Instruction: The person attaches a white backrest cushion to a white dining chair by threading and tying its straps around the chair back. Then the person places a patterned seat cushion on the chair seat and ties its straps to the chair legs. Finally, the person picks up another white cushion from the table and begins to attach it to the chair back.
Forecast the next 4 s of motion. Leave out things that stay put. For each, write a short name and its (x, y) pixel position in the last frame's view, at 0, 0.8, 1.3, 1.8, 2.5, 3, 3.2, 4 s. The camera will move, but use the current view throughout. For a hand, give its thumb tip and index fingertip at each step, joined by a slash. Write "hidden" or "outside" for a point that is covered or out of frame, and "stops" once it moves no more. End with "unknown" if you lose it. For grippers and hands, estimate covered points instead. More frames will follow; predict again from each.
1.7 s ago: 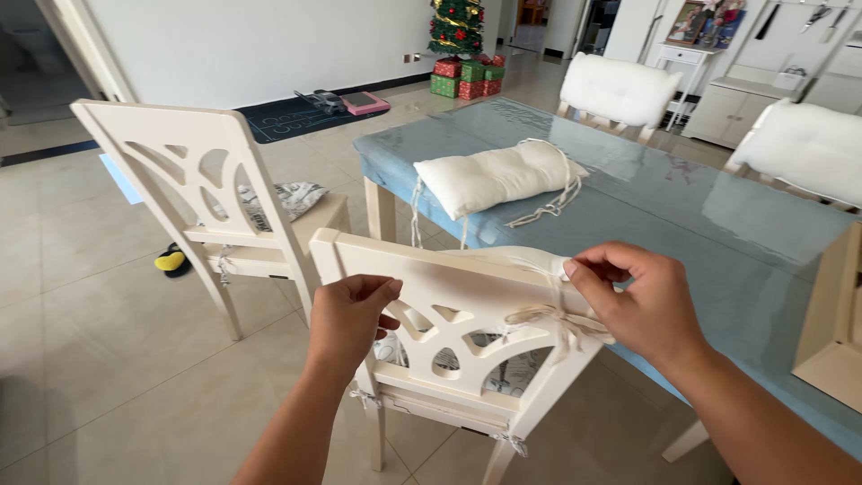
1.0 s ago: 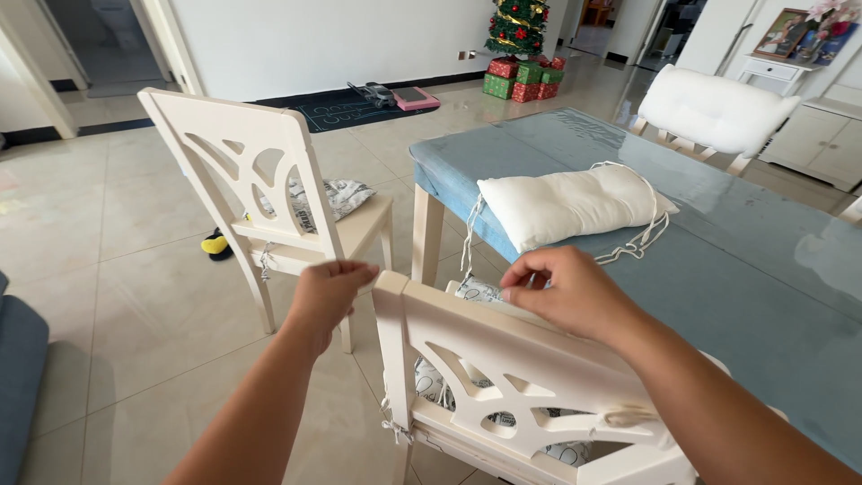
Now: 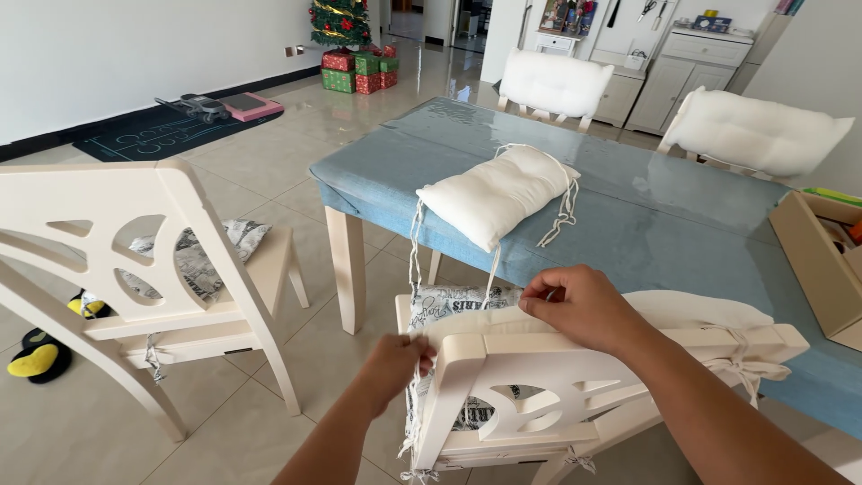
white backrest cushion with straps: (606, 317) (639, 298) (589, 292) (587, 300) (606, 292) (627, 295) (627, 305) (599, 290)
left hand: (425, 336)/(431, 361) (488, 301)/(485, 334) (486, 299)/(486, 333) (477, 299)/(481, 325) (479, 322)/(483, 362) (493, 348)/(496, 373) (522, 409)/(521, 400) (430, 377)/(426, 390)
right hand: (521, 304)/(527, 307) (576, 292)/(570, 273) (698, 315)/(677, 281) (678, 305)/(671, 305) (632, 309)/(620, 277) (632, 348)/(600, 332) (528, 322)/(502, 346) (519, 341)/(503, 358)

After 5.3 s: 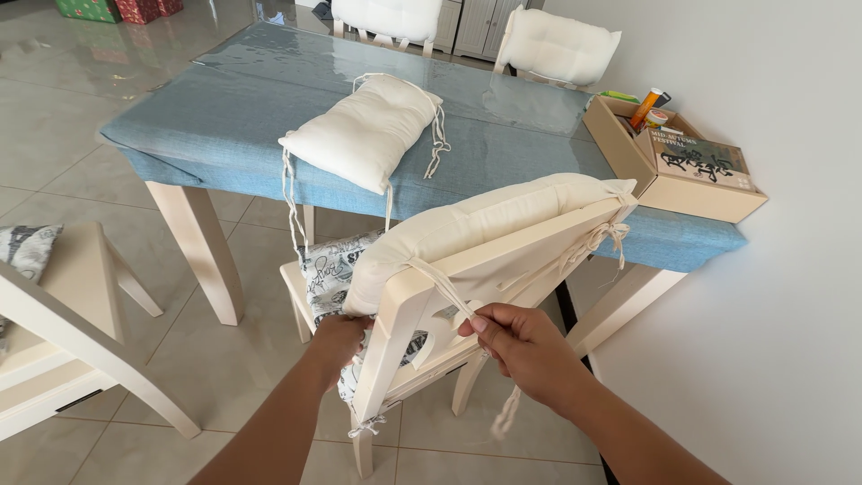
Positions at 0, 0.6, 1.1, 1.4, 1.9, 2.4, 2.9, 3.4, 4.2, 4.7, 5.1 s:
white backrest cushion with straps: (485, 220) (484, 209) (488, 200) (491, 198) (496, 202) (504, 200) (507, 200) (521, 212) (523, 218) stops
left hand: (366, 321)/(375, 329) (346, 376)/(334, 362) (392, 370)/(402, 383) (398, 386)/(413, 391) (418, 380)/(440, 412) (427, 384)/(448, 410) (406, 409)/(405, 419) (423, 438)/(420, 439) (445, 443)/(447, 463) stops
right hand: (478, 322)/(461, 338) (438, 367)/(434, 389) (417, 374)/(403, 389) (413, 355)/(397, 360) (388, 318)/(368, 330) (385, 322)/(370, 328) (419, 335)/(407, 335) (440, 342)/(451, 354) (465, 352)/(467, 362) (475, 370)/(474, 385) (474, 370)/(501, 388)

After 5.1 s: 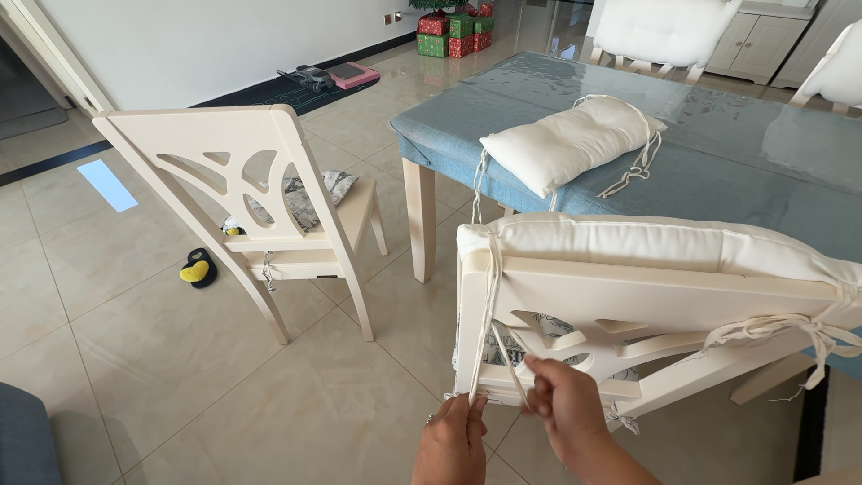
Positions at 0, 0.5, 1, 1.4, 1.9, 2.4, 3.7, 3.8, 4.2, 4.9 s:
white backrest cushion with straps: (653, 244) (645, 246) (638, 245) (639, 245) (631, 250) (619, 242) (671, 256) (670, 255) (664, 253) (656, 251)
left hand: (477, 401)/(473, 419) (510, 410)/(494, 386) (524, 413)/(516, 409) (473, 358)/(479, 339) (492, 289)/(513, 300) (507, 360)/(501, 309) (529, 351)/(537, 392) (534, 351)/(544, 391) (524, 335)/(530, 365) (533, 342)/(525, 349)
right hand: (534, 363)/(550, 390) (534, 416)/(526, 434) (518, 323)/(502, 352) (528, 322)/(520, 355) (531, 363)/(517, 383) (492, 347)/(492, 387) (540, 362)/(512, 358) (546, 357)/(520, 357) (543, 359)/(551, 377) (545, 338)/(554, 362)

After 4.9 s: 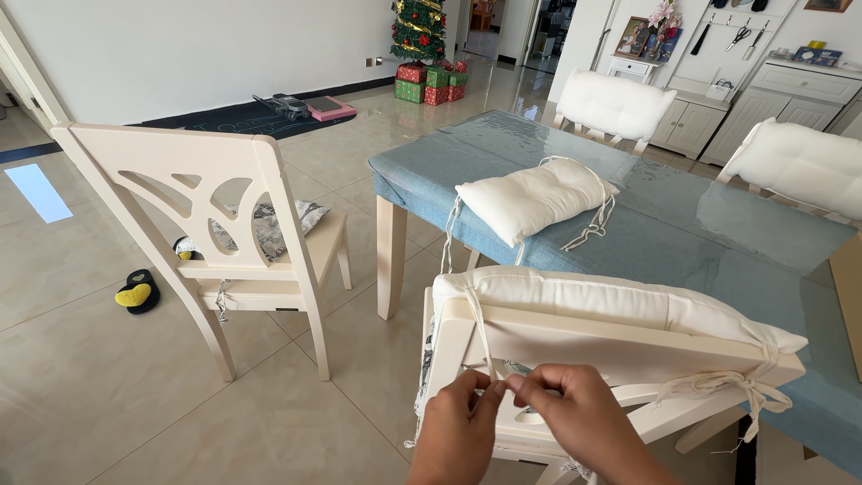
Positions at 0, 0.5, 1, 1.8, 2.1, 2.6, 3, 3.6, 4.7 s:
white backrest cushion with straps: (613, 302) (606, 301) (611, 298) (601, 290) (599, 290) (604, 287) (604, 286) (594, 284) (597, 284)
left hand: (501, 385)/(492, 391) (496, 372)/(488, 389) (465, 358)/(458, 377) (456, 350)/(449, 369) (453, 350)/(444, 364) (469, 336)/(476, 318) (482, 337)/(485, 335) (468, 336)/(475, 309) (488, 316)/(493, 344)
right hand: (511, 380)/(518, 405) (521, 354)/(510, 375) (512, 310)/(503, 329) (500, 298)/(491, 315) (499, 297)/(490, 319) (478, 317)/(476, 334) (502, 294)/(497, 303) (480, 324)/(471, 330) (487, 330)/(473, 331)

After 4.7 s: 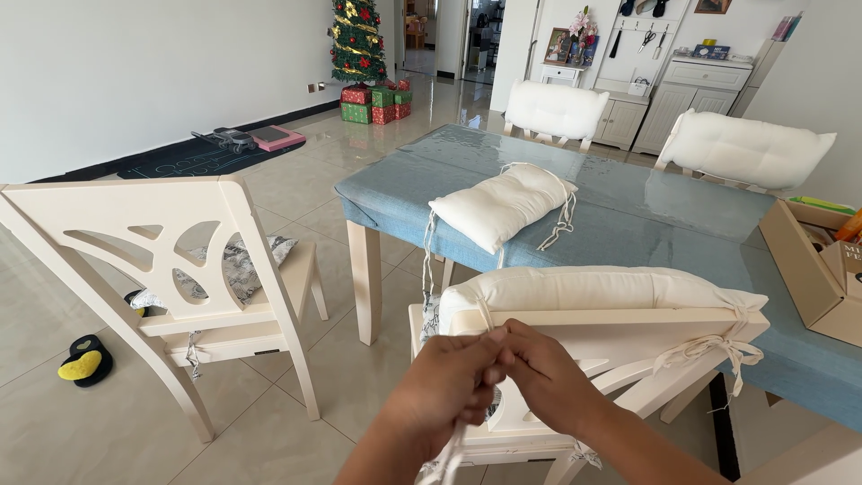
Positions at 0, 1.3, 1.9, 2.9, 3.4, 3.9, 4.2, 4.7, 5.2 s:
left hand: (496, 338)/(505, 366) (489, 353)/(491, 340) (488, 351)/(492, 344) (483, 363)/(488, 352) (491, 361)/(499, 355) (485, 354)/(491, 346) (468, 343)/(474, 335) (456, 340)/(445, 326) (451, 339)/(436, 325)
right hand: (494, 351)/(479, 354) (505, 352)/(491, 341) (504, 354)/(502, 344) (504, 366)/(490, 346) (501, 367)/(503, 363) (509, 368)/(504, 344) (527, 366)/(523, 344) (514, 343)/(514, 344) (521, 360)/(533, 341)

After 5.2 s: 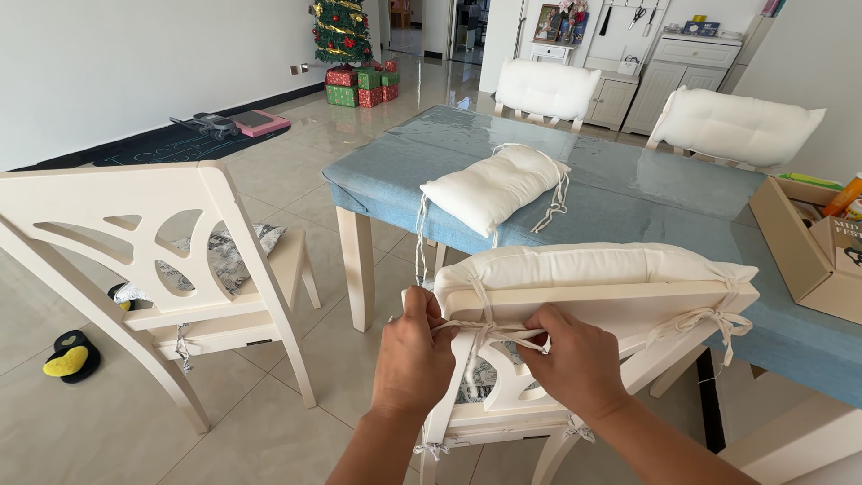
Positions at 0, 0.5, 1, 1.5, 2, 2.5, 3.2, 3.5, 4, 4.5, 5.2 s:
white wooden dining chair: (531, 373) (531, 373) (531, 373) (546, 371) (554, 374) (560, 379) (607, 384) (619, 392) (633, 397) (664, 405) (782, 421)
white backrest cushion with straps: (590, 265) (587, 264) (590, 268) (584, 264) (565, 266) (565, 272) (632, 283) (653, 292) (680, 299) (739, 310) outside
left hand: (448, 327)/(433, 314) (452, 333)/(445, 317) (462, 336)/(448, 334) (470, 360)/(430, 323) (474, 347)/(444, 337) (463, 354)/(442, 343) (510, 343)/(492, 332) (528, 351)/(510, 337) (555, 358)/(537, 346) (587, 353)/(570, 341) (694, 348)/(680, 332)
right hand: (517, 346)/(529, 327) (515, 346)/(514, 340) (543, 358)/(540, 339) (731, 322)/(755, 272) (679, 326)/(703, 304) (685, 336)/(696, 308) (767, 373)/(779, 347) (790, 381)/(806, 354) (823, 394)/(839, 367) outside outside

